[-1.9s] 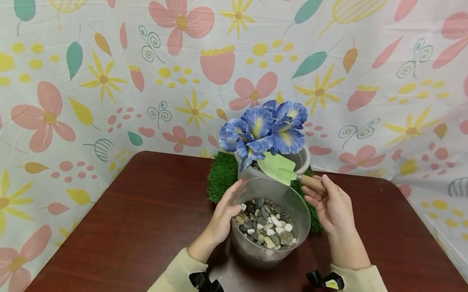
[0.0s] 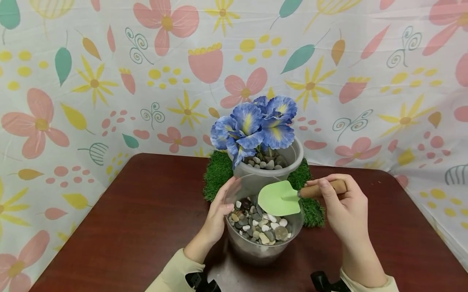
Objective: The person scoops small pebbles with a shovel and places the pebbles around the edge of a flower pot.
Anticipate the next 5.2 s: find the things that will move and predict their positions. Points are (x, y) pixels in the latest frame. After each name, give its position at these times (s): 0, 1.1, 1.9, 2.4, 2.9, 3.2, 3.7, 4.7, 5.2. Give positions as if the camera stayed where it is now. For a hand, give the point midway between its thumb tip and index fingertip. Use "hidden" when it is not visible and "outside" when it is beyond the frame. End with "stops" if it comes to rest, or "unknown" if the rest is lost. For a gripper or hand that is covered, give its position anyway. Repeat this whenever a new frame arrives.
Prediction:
green shovel with wooden handle: (291, 196) (290, 207) (277, 216) (273, 220) (269, 221) (274, 222) (271, 221) (272, 218) (272, 217)
right hand: (329, 181) (323, 188) (305, 197) (301, 208) (295, 212) (301, 208) (298, 205) (301, 197) (303, 194)

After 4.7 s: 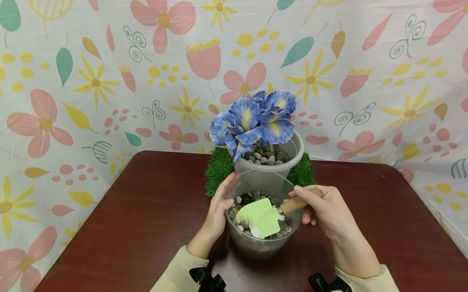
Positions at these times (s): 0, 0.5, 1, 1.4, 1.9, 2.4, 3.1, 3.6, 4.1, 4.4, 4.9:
green shovel with wooden handle: (271, 214) (271, 213) (272, 210) (272, 210) (274, 208) (275, 205) (276, 202) (276, 199) (276, 197) (276, 196) (277, 191)
scoop of small pebbles: (249, 228) (247, 224) (248, 222) (248, 221) (248, 219) (249, 214) (249, 210) (249, 206) (249, 202) (249, 201) (249, 195)
right hand: (301, 192) (302, 190) (305, 187) (305, 187) (307, 185) (310, 182) (311, 181) (313, 180) stops

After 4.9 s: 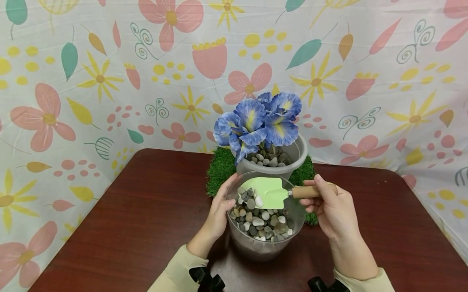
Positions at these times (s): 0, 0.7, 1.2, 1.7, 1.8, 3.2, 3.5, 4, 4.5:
green shovel with wooden handle: (280, 193) (281, 189) (282, 188) (282, 187) (283, 186) (284, 180) (285, 178) stops
scoop of small pebbles: (252, 196) (253, 191) (254, 188) (254, 187) (255, 187) (256, 177) (257, 174) stops

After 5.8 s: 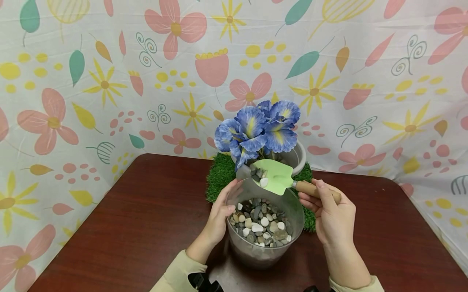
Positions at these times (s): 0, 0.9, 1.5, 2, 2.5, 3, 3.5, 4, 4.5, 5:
green shovel with wooden handle: (287, 180) (294, 173) (298, 169) (300, 165) (305, 166) (297, 178) (289, 189) (284, 198) (280, 214) (278, 215)
scoop of small pebbles: (259, 176) (266, 166) (274, 165) hidden hidden hidden hidden hidden hidden hidden
right hand: (323, 180) (329, 177) (331, 176) (329, 178) (340, 178) (340, 181) (330, 184) (312, 197) (296, 218) (302, 214)

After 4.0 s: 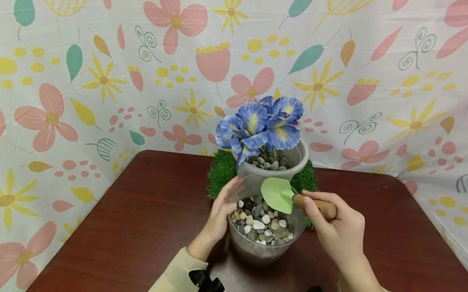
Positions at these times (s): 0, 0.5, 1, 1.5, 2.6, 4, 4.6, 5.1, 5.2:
green shovel with wooden handle: (287, 197) (283, 213) (280, 214) (277, 215) (279, 214) (261, 215) (258, 209) (257, 213) (262, 214)
right hand: (315, 196) (299, 217) (305, 213) (290, 223) (294, 218) (284, 230) (279, 229) (283, 233) (288, 228)

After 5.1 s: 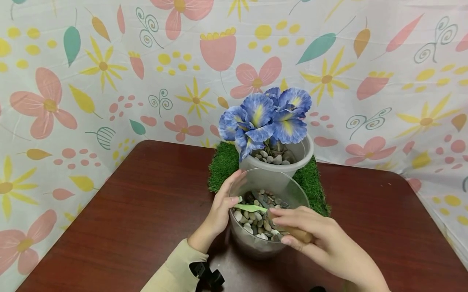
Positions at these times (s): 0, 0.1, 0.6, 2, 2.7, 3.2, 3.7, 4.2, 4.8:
green shovel with wooden handle: (261, 209) (266, 211) (275, 208) (265, 220) (264, 220) (263, 221) (273, 222) (273, 219) (278, 212)
scoop of small pebbles: hidden hidden hidden hidden hidden (242, 224) (248, 224) (247, 220) (251, 211)
right hand: (287, 231) (293, 226) (299, 213) (299, 228) (293, 227) (292, 229) (301, 222) (302, 220) (306, 217)

